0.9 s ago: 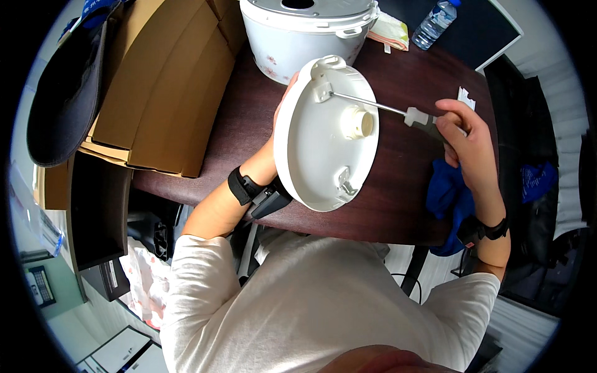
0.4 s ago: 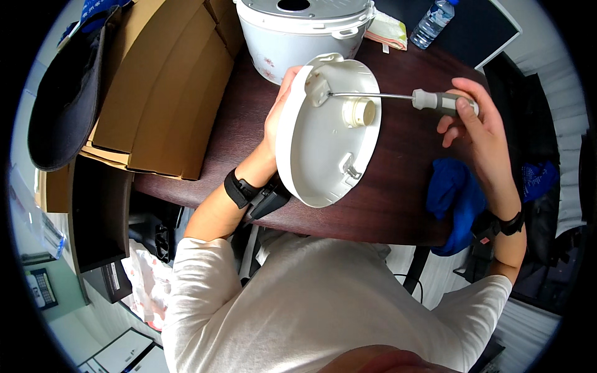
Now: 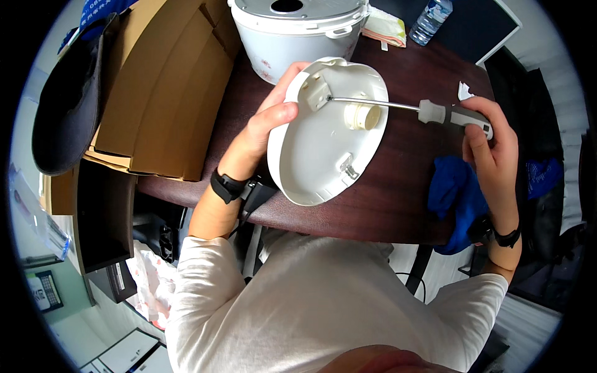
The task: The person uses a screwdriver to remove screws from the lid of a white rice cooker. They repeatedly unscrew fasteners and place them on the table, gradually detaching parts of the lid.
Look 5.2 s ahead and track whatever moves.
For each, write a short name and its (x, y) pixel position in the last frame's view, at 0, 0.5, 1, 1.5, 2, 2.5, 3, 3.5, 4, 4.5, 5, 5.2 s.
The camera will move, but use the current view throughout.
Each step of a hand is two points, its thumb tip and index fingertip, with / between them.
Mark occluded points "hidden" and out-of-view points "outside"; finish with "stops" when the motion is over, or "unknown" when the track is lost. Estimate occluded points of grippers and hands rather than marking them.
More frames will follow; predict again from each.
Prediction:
white rice cooker lid: (327, 131) (379, 113) (404, 92) stops
grey-handled screwdriver: (424, 110) (459, 135) (469, 123) (442, 135) (460, 125) (453, 128) (469, 123) (479, 123) (467, 127) (477, 117) (459, 128) (454, 128)
small metal screw: (329, 98) (329, 98) (329, 98) (329, 98) (411, 68) (406, 68) (414, 71) (427, 74) (413, 71) (420, 70) (410, 69) (408, 69)
left hand: (290, 101)/(324, 71) (351, 96)/(384, 58) (384, 67)/(416, 45) (389, 68)/(419, 48) (390, 67)/(420, 47) unknown
right hand: (465, 124)/(460, 106) (481, 164)/(497, 149) (482, 158)/(501, 144) (464, 153)/(482, 141) (490, 155)/(485, 145) (476, 156)/(473, 145) (485, 151)/(498, 142) (494, 158)/(511, 146) (482, 155)/(494, 146) (492, 152)/(510, 141) (475, 158)/(483, 151) (471, 156)/(475, 150)

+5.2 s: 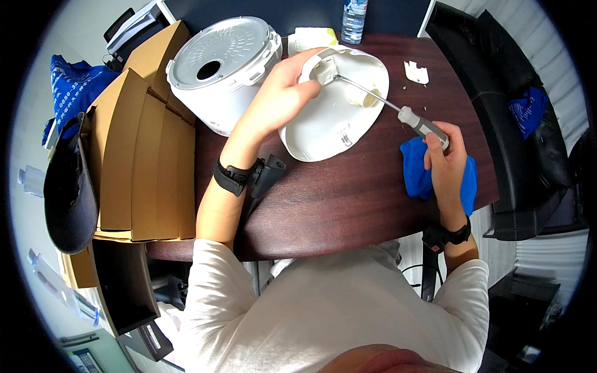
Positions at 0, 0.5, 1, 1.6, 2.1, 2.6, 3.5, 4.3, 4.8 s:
grey-handled screwdriver: (402, 113) (401, 113) (408, 101) (417, 107) (437, 114) (389, 96) (387, 95) (386, 97) (443, 88)
small metal screw: (337, 77) (336, 78) (336, 77) (335, 77) (337, 76) (339, 76) (340, 79) (342, 80) (425, 86)
right hand: (429, 132)/(432, 124) (428, 133)/(431, 126) (435, 124)/(451, 105) (443, 133)/(462, 119) (469, 95)/(463, 95) (339, 81)/(350, 79) (340, 84)/(348, 76) (345, 97)/(349, 80) (433, 90)/(435, 86)

